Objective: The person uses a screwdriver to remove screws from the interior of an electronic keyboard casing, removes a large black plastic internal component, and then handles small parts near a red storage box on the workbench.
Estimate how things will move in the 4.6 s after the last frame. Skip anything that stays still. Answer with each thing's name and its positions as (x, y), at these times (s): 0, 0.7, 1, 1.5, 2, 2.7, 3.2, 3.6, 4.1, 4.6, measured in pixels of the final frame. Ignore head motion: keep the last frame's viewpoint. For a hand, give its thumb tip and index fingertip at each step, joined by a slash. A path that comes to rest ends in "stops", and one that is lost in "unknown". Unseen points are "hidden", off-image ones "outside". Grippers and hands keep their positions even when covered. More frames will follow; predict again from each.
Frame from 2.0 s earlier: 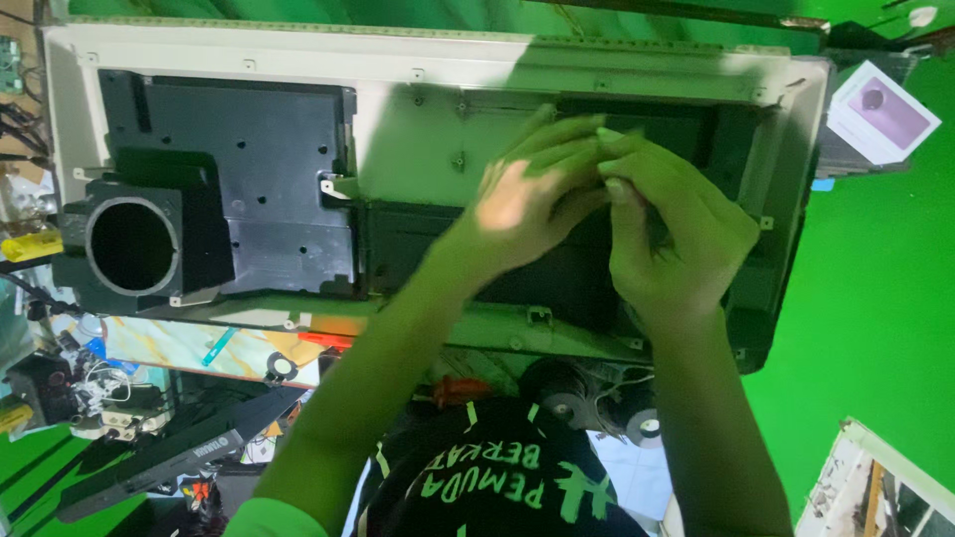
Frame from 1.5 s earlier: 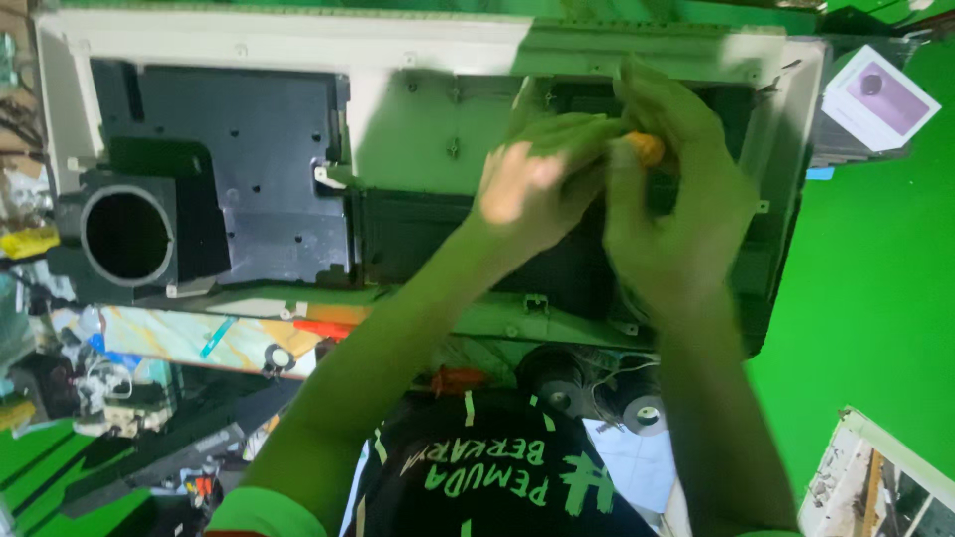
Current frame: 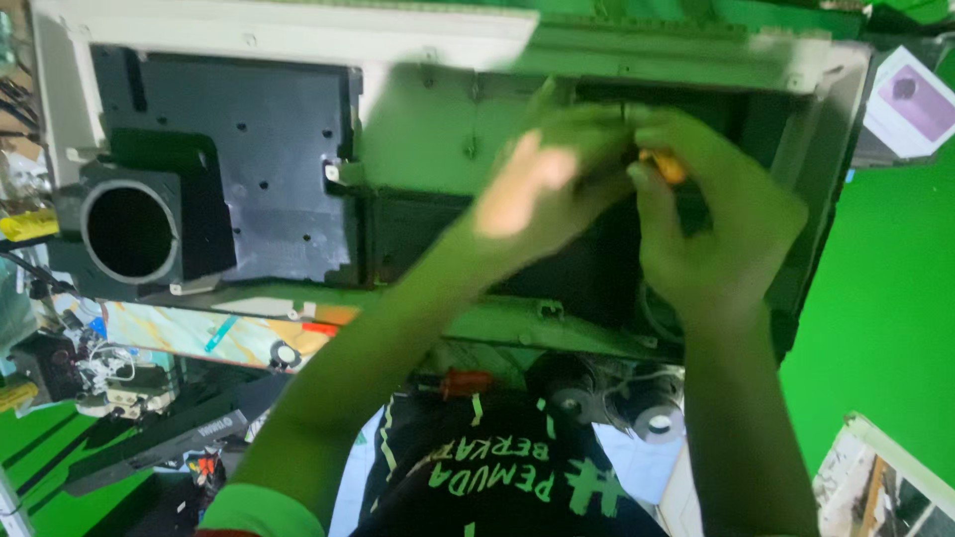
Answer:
orange and black screwdriver: (661, 164) (683, 167) (672, 181) (652, 169) (650, 163) (678, 158) (675, 174) (653, 161) (646, 149) (706, 162)
left hand: (618, 181)/(624, 157) (648, 180)/(660, 134) (625, 194)/(624, 144) (584, 162)/(608, 143) (592, 184)/(606, 175) (630, 187)/(655, 144) (607, 179)/(647, 155) (614, 193)/(631, 153) (615, 166)/(623, 116) (574, 194)/(575, 143)
right hand: (636, 156)/(650, 127) (674, 174)/(699, 108) (658, 181)/(675, 128) (644, 171)/(651, 138) (647, 186)/(660, 113) (681, 181)/(742, 108) (664, 204)/(793, 104) (658, 202)/(753, 111) (622, 183)/(636, 148) (627, 164)/(620, 152)

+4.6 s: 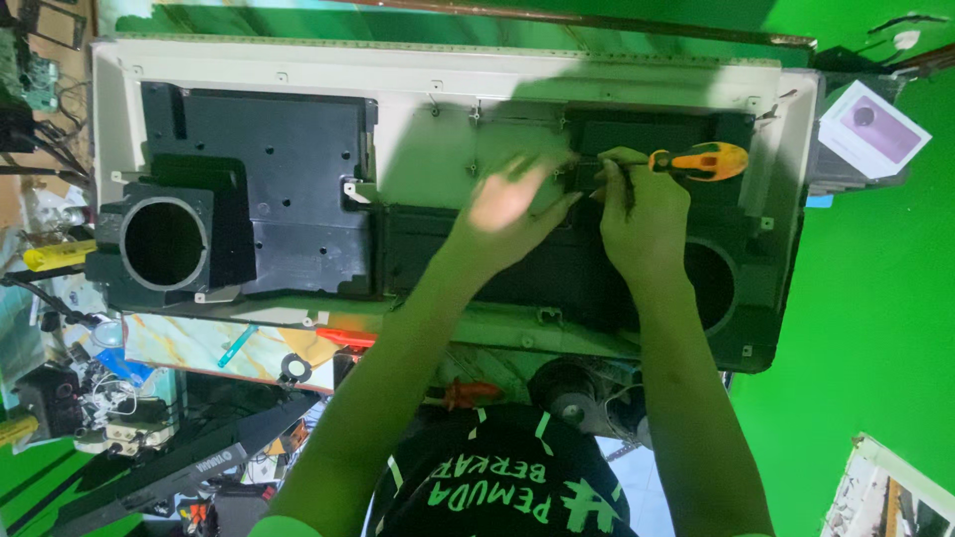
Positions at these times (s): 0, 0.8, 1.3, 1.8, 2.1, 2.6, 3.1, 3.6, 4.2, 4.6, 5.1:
orange and black screwdriver: (679, 163) (655, 169) (670, 186) (674, 184) (679, 187) (724, 233) (754, 440) (456, 494) outside outside outside
left hand: (567, 200)/(566, 155) (562, 188)/(555, 162) (566, 178)/(563, 159) (566, 172)/(561, 161) (564, 175)/(560, 162) (568, 212)/(563, 172) (503, 352)/(503, 337) outside outside outside outside
right hand: (611, 167)/(604, 158) (600, 169)/(596, 162) (606, 177)/(602, 168) (611, 171)/(607, 168) (613, 174)/(608, 169) (631, 213)/(623, 207) (612, 410)/(599, 396) (394, 506)/(393, 486) outside outside outside

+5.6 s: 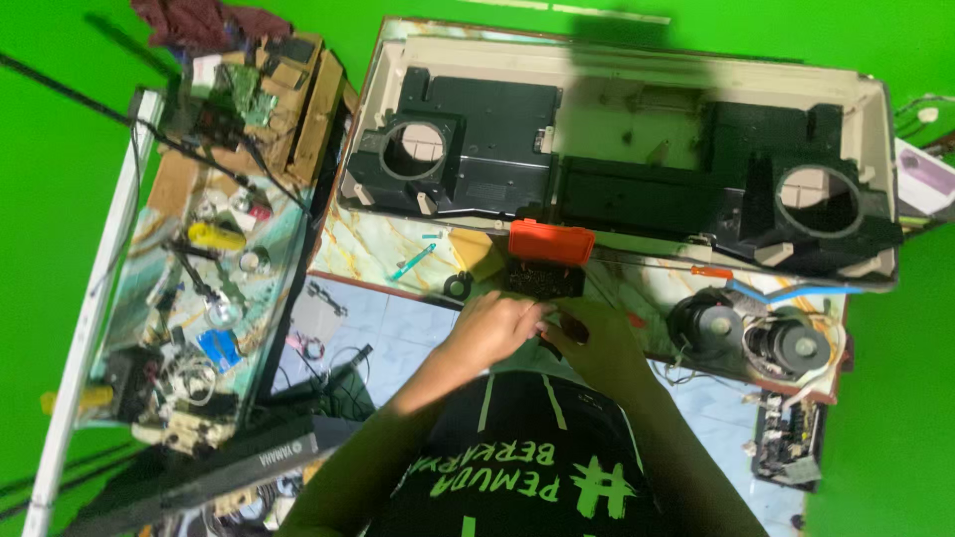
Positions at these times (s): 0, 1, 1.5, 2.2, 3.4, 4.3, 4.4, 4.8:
orange and black screwdriver: (472, 324) (535, 222) (490, 222) (453, 276) (388, 273) (397, 246) stops
left hand: (540, 307)/(534, 327) (527, 238)/(529, 220) (470, 215)/(455, 187) (425, 269)/(425, 264) (386, 283)/(387, 261) (399, 266)/(410, 258) (399, 263)/(408, 252) (399, 258)/(406, 237)
right hand: (545, 332)/(549, 311) (549, 285)/(547, 270) (567, 277)/(568, 269) (573, 294)/(572, 282) (444, 288)/(445, 278) (441, 267)/(447, 255) (441, 265)/(446, 249) (459, 275)/(461, 264)

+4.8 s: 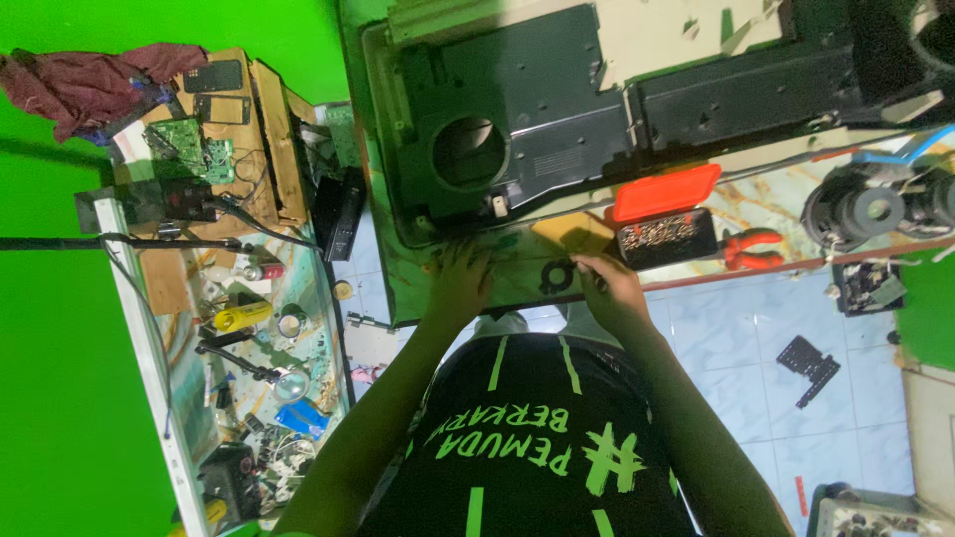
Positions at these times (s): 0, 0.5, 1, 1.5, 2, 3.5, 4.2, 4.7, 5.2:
orange and black screwdriver: (485, 264) (464, 264) stops
black screw box with red lid: (666, 219) (666, 219) (676, 229) (668, 243) (665, 243) (672, 252) (668, 242) (675, 236) (675, 236)
left hand: (491, 274)/(487, 248) (629, 233)/(611, 198) (652, 219)/(641, 213) (648, 266)/(620, 254) (661, 280)/(649, 240) (663, 282)/(637, 231) (653, 269)/(655, 219) (550, 228)/(527, 195) (429, 170)/(390, 142)
right hand: (580, 270)/(575, 257) (715, 206)/(725, 171) (742, 196)/(735, 181) (722, 253)/(721, 221) (700, 268)/(704, 217) (688, 272)/(679, 214) (679, 268)/(676, 211) (647, 226)/(648, 183) (530, 142)/(537, 120)

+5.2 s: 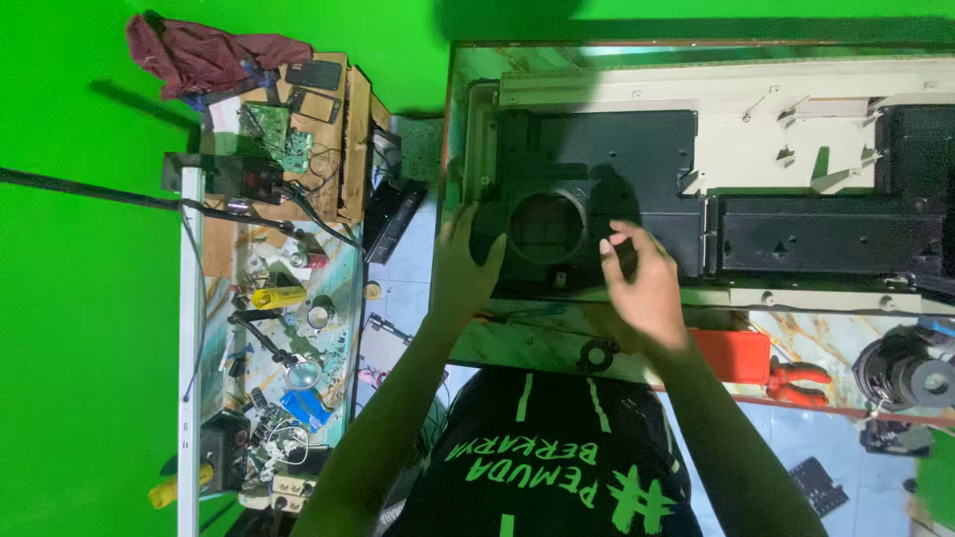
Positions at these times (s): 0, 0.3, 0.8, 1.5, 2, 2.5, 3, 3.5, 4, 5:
large black plastic speaker panel: (594, 201) (589, 196) (596, 199) (578, 197) (564, 220) (576, 238) (592, 249) (666, 264) (738, 266) outside
left hand: (502, 240)/(472, 204) (514, 237)/(482, 200) (512, 236)/(473, 203) (432, 236)/(458, 233) (419, 268)/(436, 259) (434, 262)/(447, 253) (448, 287)/(462, 279) (523, 316)/(519, 278) (584, 274)/(580, 241) outside
right hand: (606, 243)/(616, 223) (569, 233)/(602, 207) (573, 246)/(591, 241) (569, 251)/(592, 266) (669, 252)/(697, 245) (708, 286)/(709, 283) (739, 280)/(731, 279) (827, 296)/(813, 292) (908, 335)/(892, 331) outside

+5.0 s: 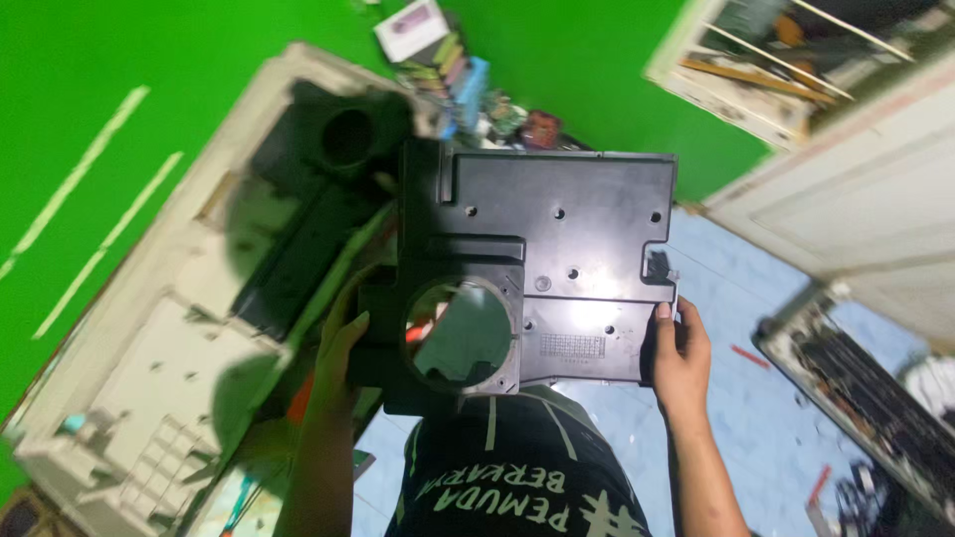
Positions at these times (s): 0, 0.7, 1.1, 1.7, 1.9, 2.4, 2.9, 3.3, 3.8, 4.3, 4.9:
large black plastic speaker panel: (525, 274) (899, 338) outside outside outside (911, 367) (788, 349) (738, 342) (707, 331) (722, 325) (850, 297)
left hand: (368, 314)/(371, 273) (745, 266)/(749, 239) (865, 271)/(870, 246) (904, 329)/(876, 288) (912, 357)/(888, 310) (821, 356)/(806, 321) (723, 342)/(708, 317) (682, 339)/(676, 317) (655, 333)/(652, 312) (676, 330)/(666, 307) (817, 325)/(808, 306)
right hand: (663, 308)/(662, 299) outside outside outside outside (930, 443)/(944, 437) (807, 408)/(816, 407) (751, 393)/(759, 390) (726, 369)/(733, 370) (733, 362)/(747, 359) (874, 360)/(865, 356)

